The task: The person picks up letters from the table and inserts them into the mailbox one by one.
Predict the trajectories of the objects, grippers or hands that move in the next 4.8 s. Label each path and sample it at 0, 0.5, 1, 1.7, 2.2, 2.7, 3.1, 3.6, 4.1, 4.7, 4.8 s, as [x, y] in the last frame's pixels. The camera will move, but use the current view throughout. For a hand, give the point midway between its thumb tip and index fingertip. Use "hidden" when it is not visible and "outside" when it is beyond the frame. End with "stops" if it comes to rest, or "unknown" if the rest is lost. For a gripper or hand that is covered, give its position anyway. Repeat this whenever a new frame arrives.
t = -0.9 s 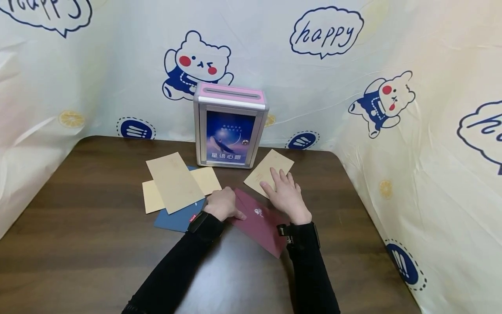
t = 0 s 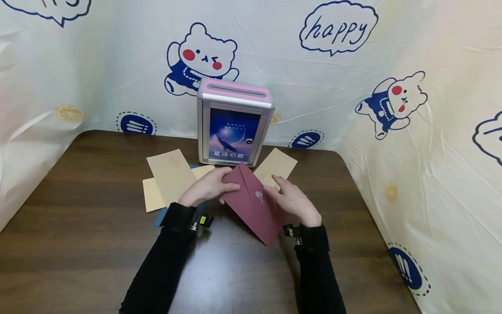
maroon envelope: [253, 202] [238, 190] [223, 176] [222, 162] [236, 152] [243, 152] [253, 169] [253, 169] [249, 158] [251, 84] [251, 67]
left hand: [238, 184] [219, 174] [199, 157] [191, 139] [215, 150] [223, 156] [232, 170] [233, 171] [225, 161] [223, 92] [223, 75]
right hand: [268, 180] [260, 181] [245, 195] [240, 189] [247, 180] [253, 178] [263, 176] [263, 175] [261, 161] [265, 95] [266, 78]

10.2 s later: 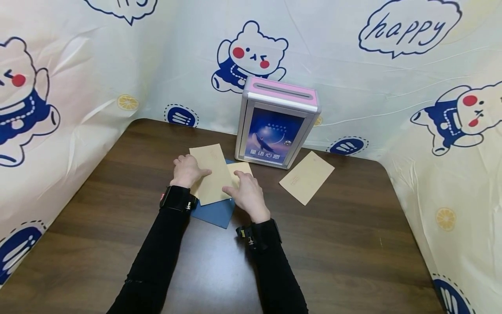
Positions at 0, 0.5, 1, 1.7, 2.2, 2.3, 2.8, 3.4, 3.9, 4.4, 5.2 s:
brown kraft envelope: [212, 174] [210, 174] [207, 174] [206, 168] [211, 155] [214, 153] [225, 155] [232, 156] [239, 155] [257, 141] [296, 48]
left hand: [197, 167] [196, 167] [193, 170] [199, 165] [203, 152] [206, 150] [217, 153] [216, 146] [221, 152] [236, 143] [268, 54]
right hand: [227, 179] [228, 179] [226, 182] [223, 181] [216, 176] [216, 176] [224, 171] [231, 170] [240, 168] [264, 150] [299, 62]

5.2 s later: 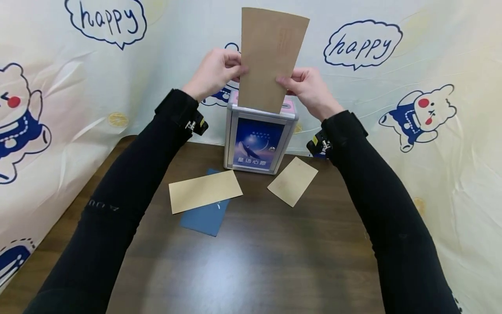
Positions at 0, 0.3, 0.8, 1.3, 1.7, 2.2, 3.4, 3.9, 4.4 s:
brown kraft envelope: [268, 63] [275, 48] [271, 60] [272, 63] [271, 80] [267, 95] hidden hidden hidden
left hand: [246, 69] [252, 57] [251, 66] [252, 71] [249, 85] [248, 96] stops
right hand: [273, 75] [278, 61] [275, 70] [276, 74] [275, 92] [273, 101] [274, 98] stops

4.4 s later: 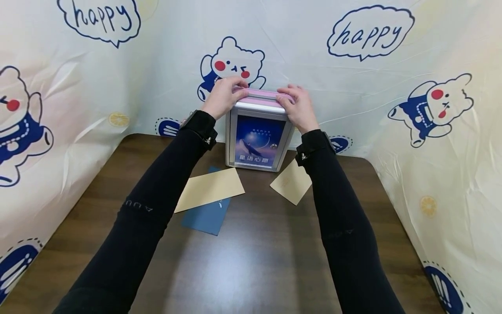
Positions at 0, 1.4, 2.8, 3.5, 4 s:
light tan envelope: [209, 189] [209, 189] [205, 187] [211, 192] [218, 175]
left hand: [247, 89] [199, 175] [228, 175] [227, 168] [223, 147]
right hand: [276, 92] [233, 168] [243, 183] [240, 186] [234, 186]

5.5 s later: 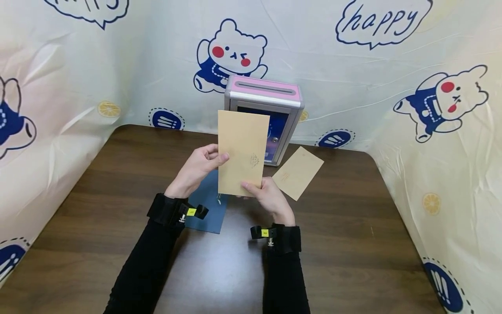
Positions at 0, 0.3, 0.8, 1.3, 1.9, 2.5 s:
light tan envelope: [242, 154] [247, 154] [252, 159] [257, 162] [258, 141] [280, 47]
left hand: [227, 151] [233, 156] [237, 159] [242, 163] [241, 147] [248, 67]
right hand: [237, 184] [241, 182] [250, 176] [265, 171] [269, 149] [292, 60]

